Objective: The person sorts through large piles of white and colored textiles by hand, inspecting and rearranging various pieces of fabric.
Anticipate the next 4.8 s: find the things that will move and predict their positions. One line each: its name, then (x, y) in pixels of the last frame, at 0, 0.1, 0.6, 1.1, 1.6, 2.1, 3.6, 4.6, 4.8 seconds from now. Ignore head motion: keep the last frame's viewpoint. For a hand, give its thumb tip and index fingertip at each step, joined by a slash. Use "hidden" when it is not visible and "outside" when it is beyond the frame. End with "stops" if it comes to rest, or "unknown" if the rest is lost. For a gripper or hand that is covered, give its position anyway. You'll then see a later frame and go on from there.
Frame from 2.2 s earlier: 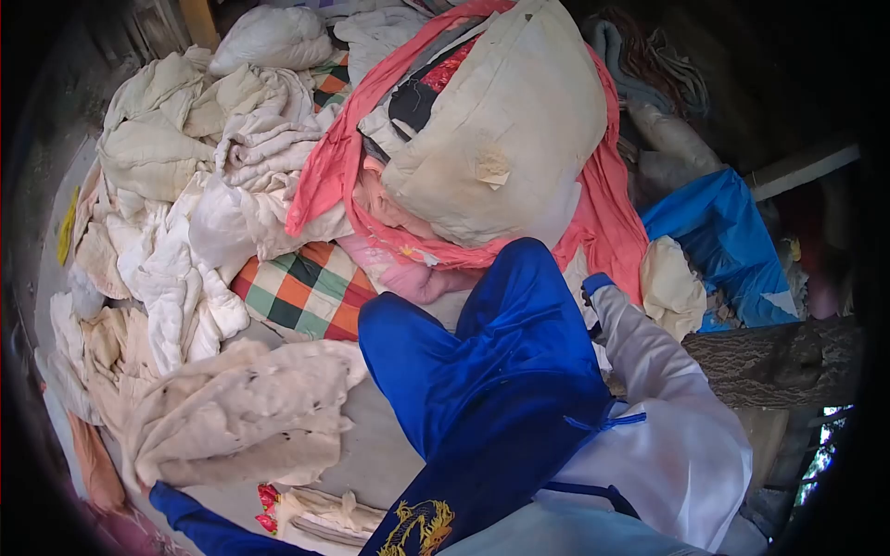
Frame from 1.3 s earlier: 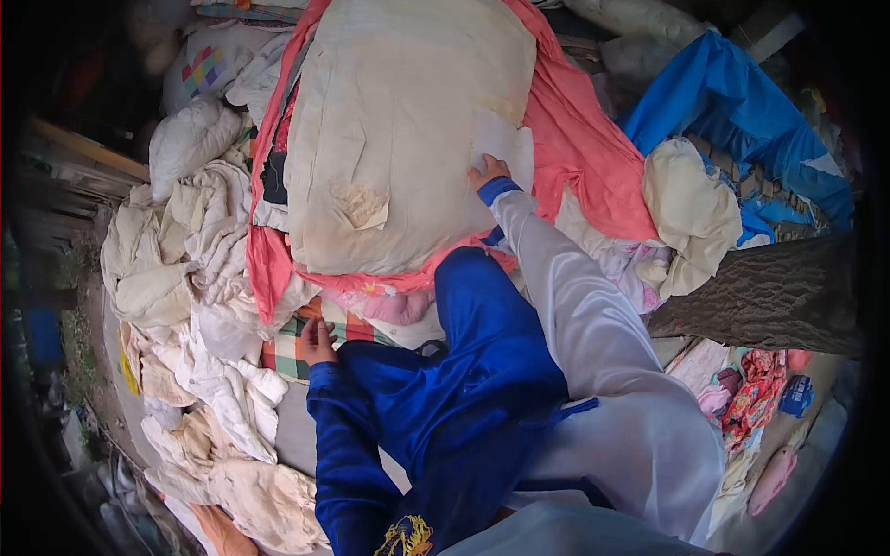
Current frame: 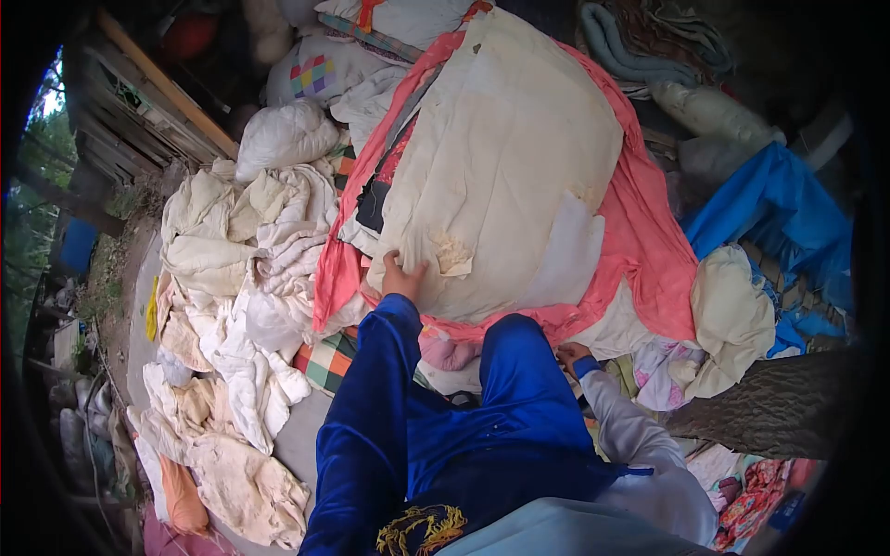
cream quilt with white-trimmed cover: (498, 167) (498, 171) (520, 187) (489, 218) (461, 198) (471, 210) (388, 226) (356, 235) (417, 244)
left hand: (424, 261)/(398, 252) (447, 275)/(431, 267) (491, 445)/(481, 437) (271, 504)/(275, 490) (315, 449)/(298, 442) (372, 403)/(354, 389) (357, 410)/(358, 405) (140, 422)/(145, 412) (250, 414)/(238, 418)
right hand: (558, 352)/(558, 348) (565, 359)/(564, 356) (575, 274)/(577, 265) (628, 199)/(607, 196) (566, 276)/(579, 274) (562, 287)/(565, 286) (466, 306)/(441, 322) (568, 177)/(590, 191) (525, 296)/(537, 307)

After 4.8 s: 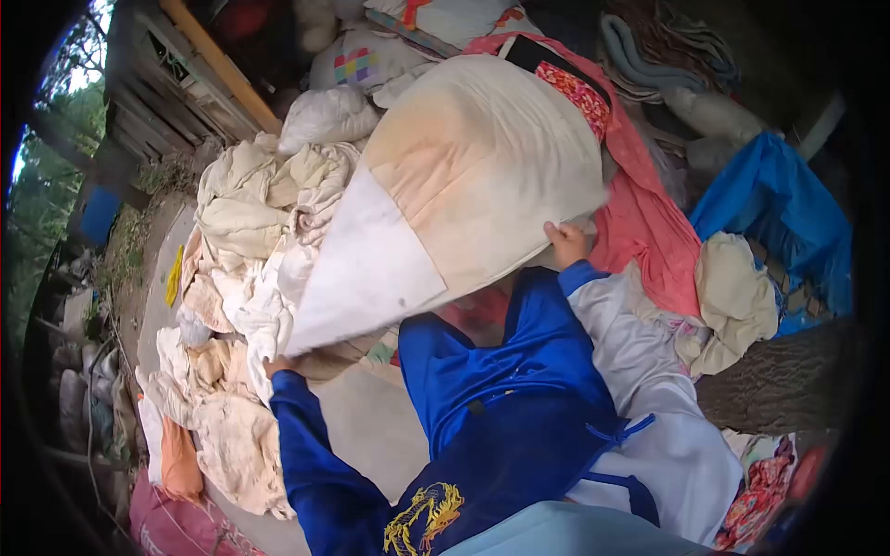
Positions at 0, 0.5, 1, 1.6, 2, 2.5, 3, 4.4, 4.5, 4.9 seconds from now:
cream quilt with white-trimmed cover: (452, 202) (502, 164) (471, 178) (462, 186) (471, 180) (473, 185) (477, 177) stops
left hand: (276, 349)/(262, 354) (456, 280)/(414, 242) (439, 277)/(442, 283) (516, 311)/(518, 297) (503, 304)/(501, 301) (514, 274)/(502, 284) (514, 250)/(502, 265) (475, 235)/(490, 247) (487, 243)/(495, 250) (510, 256)/(508, 251)
right hand: (545, 227)/(554, 240) (437, 293)/(438, 281) (487, 312)/(493, 311) (478, 279)/(489, 259) (493, 273)/(503, 273) (526, 265)/(526, 275) (525, 246)/(528, 257) (529, 242)/(519, 252) (527, 241)/(517, 250) (520, 247)/(518, 251)

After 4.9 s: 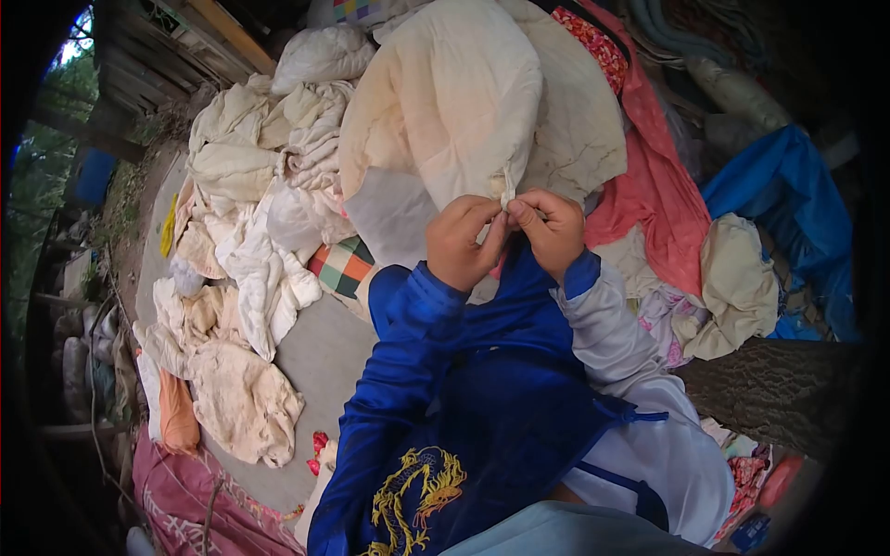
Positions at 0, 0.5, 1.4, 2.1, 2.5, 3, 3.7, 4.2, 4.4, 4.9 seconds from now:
cream quilt with white-trimmed cover: (473, 118) (469, 117) (440, 127) (468, 121) (473, 120) (471, 115) (477, 122) (472, 121) (472, 122) (420, 158)
left hand: (502, 215)/(499, 209) (509, 219)/(505, 209) (506, 229)/(509, 235) (506, 234)/(505, 241) (517, 237)/(507, 248) (464, 194)/(467, 203) (465, 209)/(458, 203) (509, 240)/(509, 225) (511, 237)/(509, 226) (518, 250)/(515, 242)
right hand: (513, 206)/(511, 210) (522, 193)/(528, 201) (516, 227)/(523, 218) (520, 228)/(524, 223) (535, 216)/(542, 239) (582, 168)/(565, 179) (527, 225)/(519, 218) (528, 227)/(519, 231) (526, 234)/(519, 236) (550, 210)/(541, 214)

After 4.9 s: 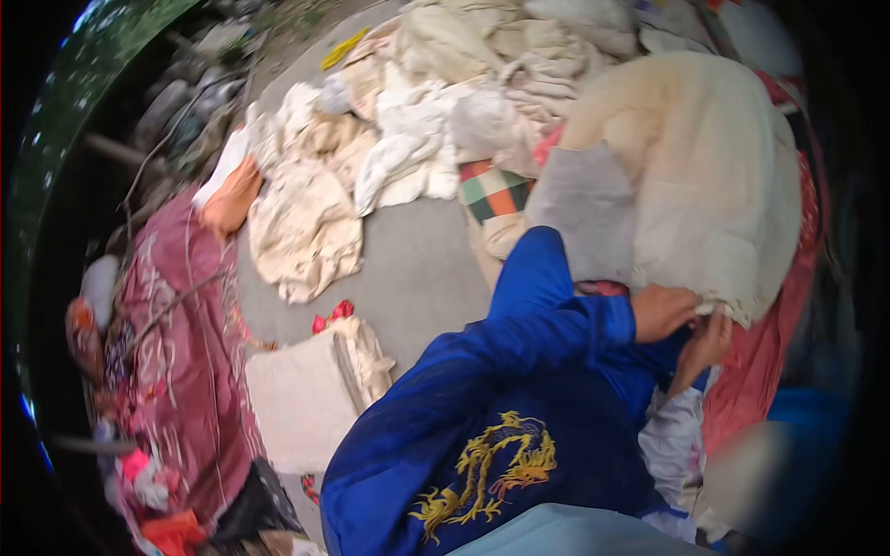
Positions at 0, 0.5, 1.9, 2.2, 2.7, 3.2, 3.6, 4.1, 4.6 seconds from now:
cream quilt with white-trimmed cover: (674, 181) (683, 175) (725, 190) (723, 190) (724, 188) (724, 188) (750, 196) stops
left hand: (690, 318)/(691, 310) (664, 304)/(661, 300) (679, 285)/(678, 289) (684, 278)/(676, 284) (687, 270)/(680, 273) (668, 290)/(671, 283) (664, 290)/(661, 289) (660, 284)/(659, 288) (650, 288)/(648, 290)
right hand: (721, 308)/(713, 304) (672, 240)/(675, 216) (687, 295)/(693, 298) (684, 302)/(689, 298) (680, 295)/(679, 298) (679, 294)/(676, 293) (673, 300)/(675, 299) (666, 299)/(673, 298) (662, 301)/(667, 306)

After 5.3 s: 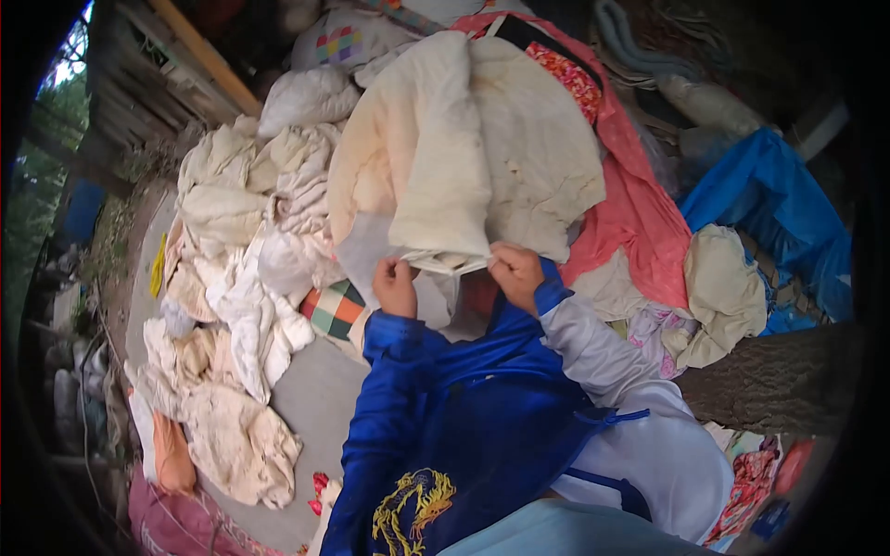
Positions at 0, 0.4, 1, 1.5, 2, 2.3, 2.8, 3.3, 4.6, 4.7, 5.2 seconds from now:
cream quilt with white-trimmed cover: (456, 160) (443, 163) (398, 158) (416, 158) (440, 158) (444, 161) (440, 167) (408, 204) (421, 192) (424, 187) (418, 196)
left hand: (401, 262)/(404, 264) (423, 250)/(430, 231) (209, 199)/(201, 195) (408, 292)/(401, 290) (453, 251)/(451, 249) (435, 250)/(440, 250) (423, 264)/(422, 259) (293, 283)/(300, 280) (406, 309)/(420, 316) (408, 306)/(420, 318) (284, 310)/(299, 305)
right hand: (491, 262)/(492, 266) (503, 238)/(489, 236) (555, 59)/(559, 77) (489, 93)/(487, 81) (503, 219)/(511, 216) (477, 237)/(479, 243) (474, 250)/(470, 254) (543, 237)/(519, 237) (453, 291)/(464, 314) (442, 294)/(454, 318) (552, 206)/(553, 223)

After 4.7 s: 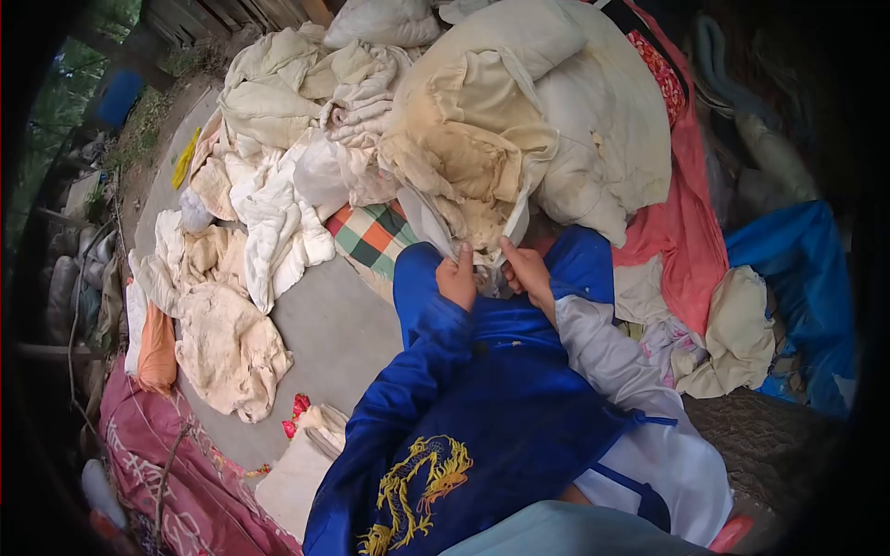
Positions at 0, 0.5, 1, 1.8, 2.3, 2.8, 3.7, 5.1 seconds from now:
cream quilt with white-trimmed cover: (515, 128) (507, 135) (481, 110) (494, 142) (501, 146) (499, 144) (516, 148) (509, 155)
left hand: (464, 244)/(471, 260) (323, 218)/(340, 217) (374, 189)/(401, 196) (453, 251)/(456, 250) (342, 204)/(354, 203) (342, 214)/(338, 210) (513, 265)/(511, 261) (334, 280)/(325, 281)
right hand: (503, 242)/(507, 270) (631, 190)/(627, 206) (601, 108)/(582, 123) (501, 263)/(509, 285) (621, 227)/(624, 253) (601, 242)/(603, 268) (517, 249)/(502, 240) (492, 287)/(495, 282)

